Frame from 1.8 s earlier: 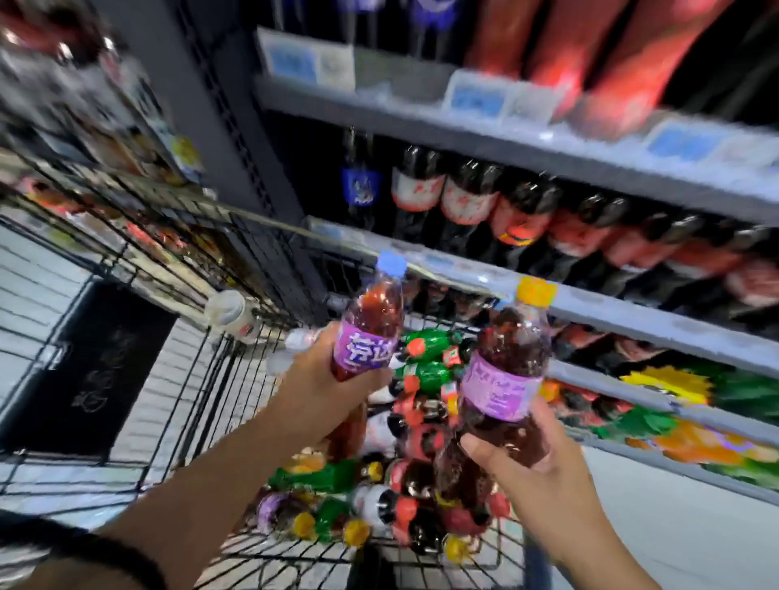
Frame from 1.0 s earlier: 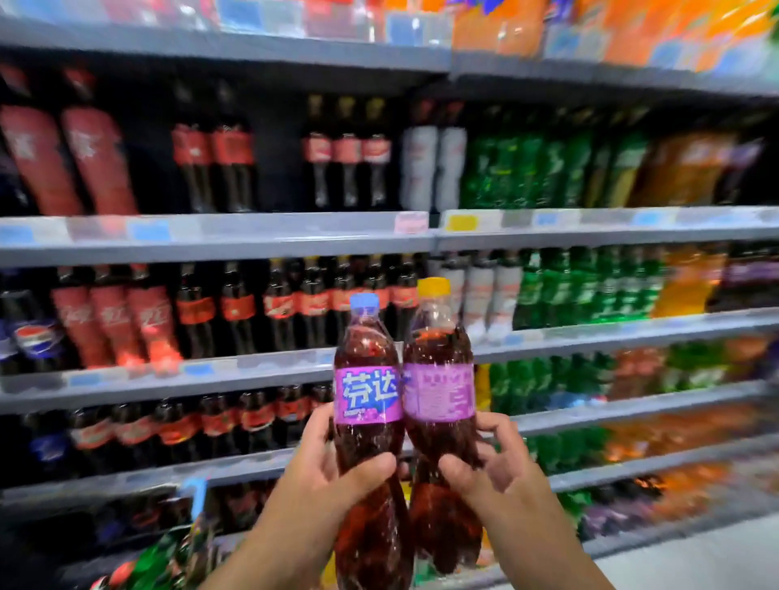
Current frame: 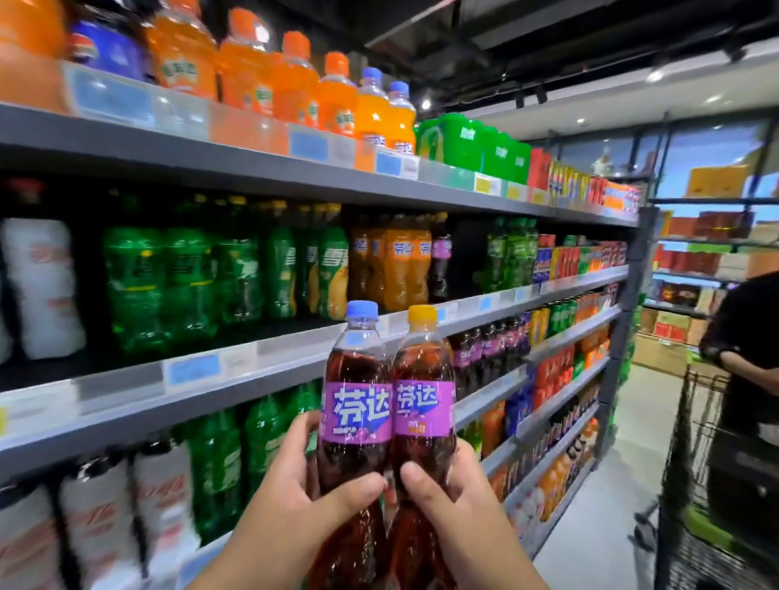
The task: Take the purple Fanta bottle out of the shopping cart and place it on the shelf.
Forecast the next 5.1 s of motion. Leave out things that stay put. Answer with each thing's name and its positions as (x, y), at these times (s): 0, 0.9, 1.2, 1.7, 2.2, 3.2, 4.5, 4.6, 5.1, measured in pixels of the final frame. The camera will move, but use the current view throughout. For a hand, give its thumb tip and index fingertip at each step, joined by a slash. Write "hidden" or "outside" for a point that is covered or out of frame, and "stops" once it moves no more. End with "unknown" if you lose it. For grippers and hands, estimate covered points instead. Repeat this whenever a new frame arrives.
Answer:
purple Fanta bottle with yellow cap: (421, 438) (527, 264) (499, 246) (460, 257) (443, 255) (462, 253) stops
purple Fanta bottle with blue cap: (357, 444) (480, 285) (473, 264) (483, 266) (491, 266) (525, 241) (465, 254) (467, 253) (490, 251)
left hand: (385, 499)/(352, 416) (498, 299)/(464, 274) (489, 281)/(458, 256) (491, 285)/(470, 258) (497, 284)/(479, 259) (467, 273)/(462, 264) (458, 283)/(454, 279) stops
right hand: (398, 486)/(408, 445) (526, 282)/(529, 270) (498, 265)/(501, 250) (467, 269)/(463, 259) (458, 269)/(458, 270) (517, 253)/(520, 237) (464, 276)/(466, 263) (467, 275)/(469, 260) (483, 279)/(483, 270)

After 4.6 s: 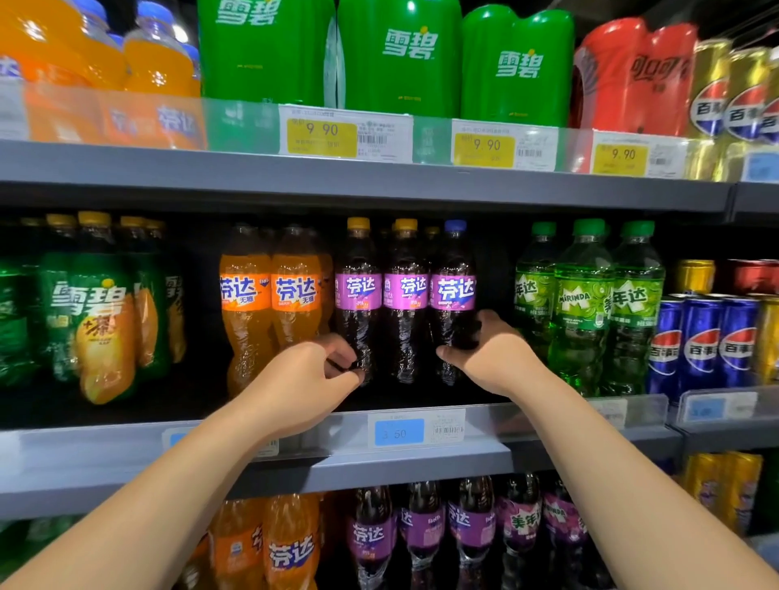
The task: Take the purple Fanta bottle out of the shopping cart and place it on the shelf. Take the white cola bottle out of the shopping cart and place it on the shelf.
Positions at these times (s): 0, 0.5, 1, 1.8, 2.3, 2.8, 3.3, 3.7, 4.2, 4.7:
left hand: (360, 369)/(359, 357) (351, 366)/(353, 355) (274, 379)/(271, 343) unknown
right hand: (438, 347)/(476, 314) (428, 367)/(437, 345) (413, 385)/(420, 340) unknown

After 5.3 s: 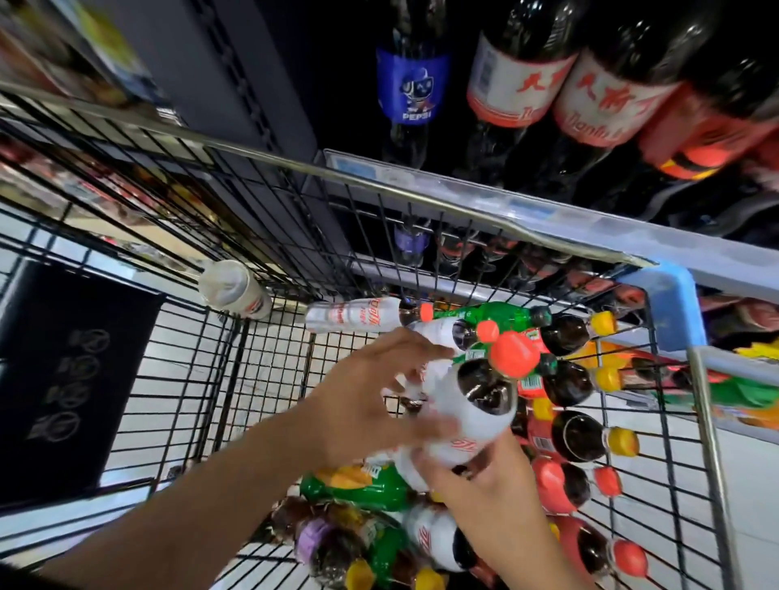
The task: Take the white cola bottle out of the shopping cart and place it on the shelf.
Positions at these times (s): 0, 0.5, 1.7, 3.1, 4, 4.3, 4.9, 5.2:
white cola bottle with red cap: (463, 411) (502, 406) hidden hidden hidden hidden hidden hidden
white cola bottle with red cap: (365, 315) (375, 319) outside hidden hidden hidden hidden hidden
left hand: (441, 397)/(437, 340) (355, 336)/(359, 298) unknown
right hand: (420, 460)/(444, 409) (446, 455)/(460, 418) unknown

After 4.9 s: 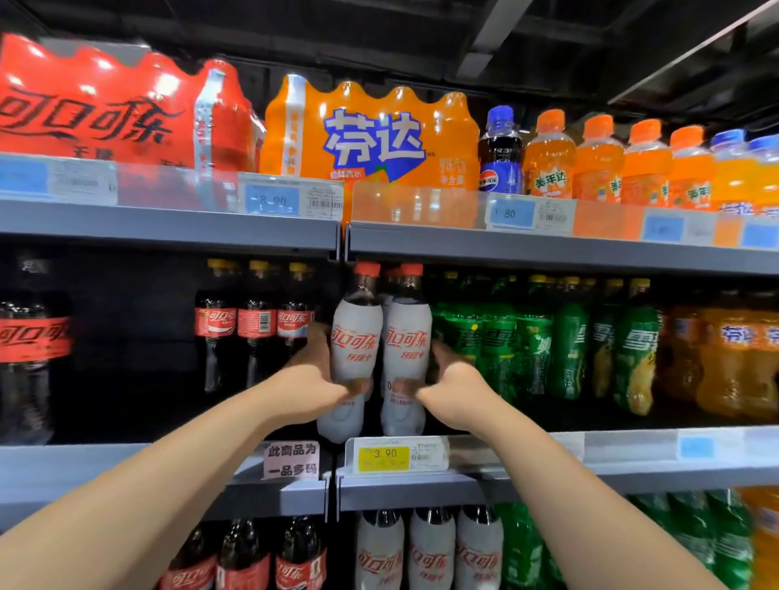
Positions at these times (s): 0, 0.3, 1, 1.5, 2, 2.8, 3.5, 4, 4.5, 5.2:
white cola bottle with red cap: (353, 353) (361, 351) (357, 348) (358, 345) stops
left hand: (367, 381)/(336, 329) (381, 374)/(341, 328) (384, 369)/(330, 326) (383, 363)/(343, 333) (380, 372)/(343, 342) (367, 385)/(349, 357) (365, 384)/(350, 363) (366, 379)/(348, 358) (365, 378)/(348, 356) (329, 423)/(315, 358)
right hand: (400, 386)/(410, 349) (396, 379)/(408, 351) (403, 370)/(414, 352) (404, 366)/(414, 348) (405, 385)/(420, 369) (402, 379)/(418, 366) (402, 378)/(415, 371) (409, 372)/(420, 366) (414, 373)/(426, 365) (392, 392)/(395, 351)

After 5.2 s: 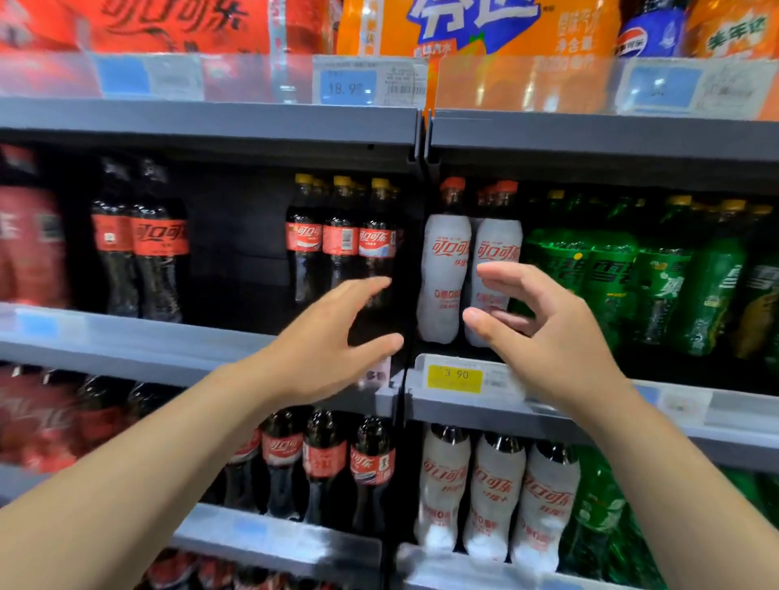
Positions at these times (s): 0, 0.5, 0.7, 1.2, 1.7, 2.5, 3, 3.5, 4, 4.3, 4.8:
left hand: (399, 334)/(389, 272) (65, 563)/(70, 478) outside outside outside outside outside outside outside outside outside
right hand: (468, 311)/(476, 268) (223, 526)/(233, 454) outside/(69, 532) outside outside outside outside outside outside outside outside

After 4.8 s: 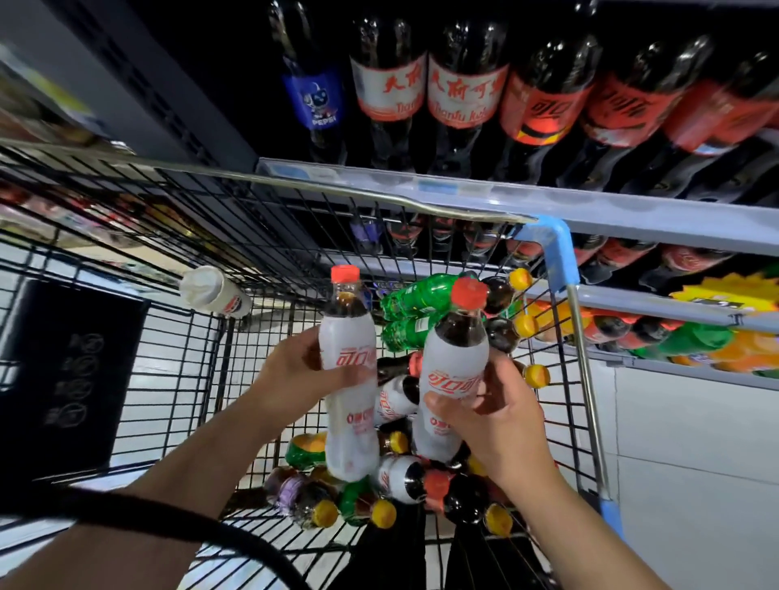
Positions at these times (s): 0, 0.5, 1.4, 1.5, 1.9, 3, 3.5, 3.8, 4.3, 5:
white cola bottle with red cap: (452, 371) (499, 374) outside hidden hidden hidden hidden hidden hidden hidden
white cola bottle with red cap: (349, 375) (404, 388) hidden hidden hidden hidden hidden hidden hidden hidden
left hand: (367, 377)/(358, 346) (427, 353)/(429, 325) unknown
right hand: (426, 401)/(455, 346) (478, 393)/(488, 331) unknown

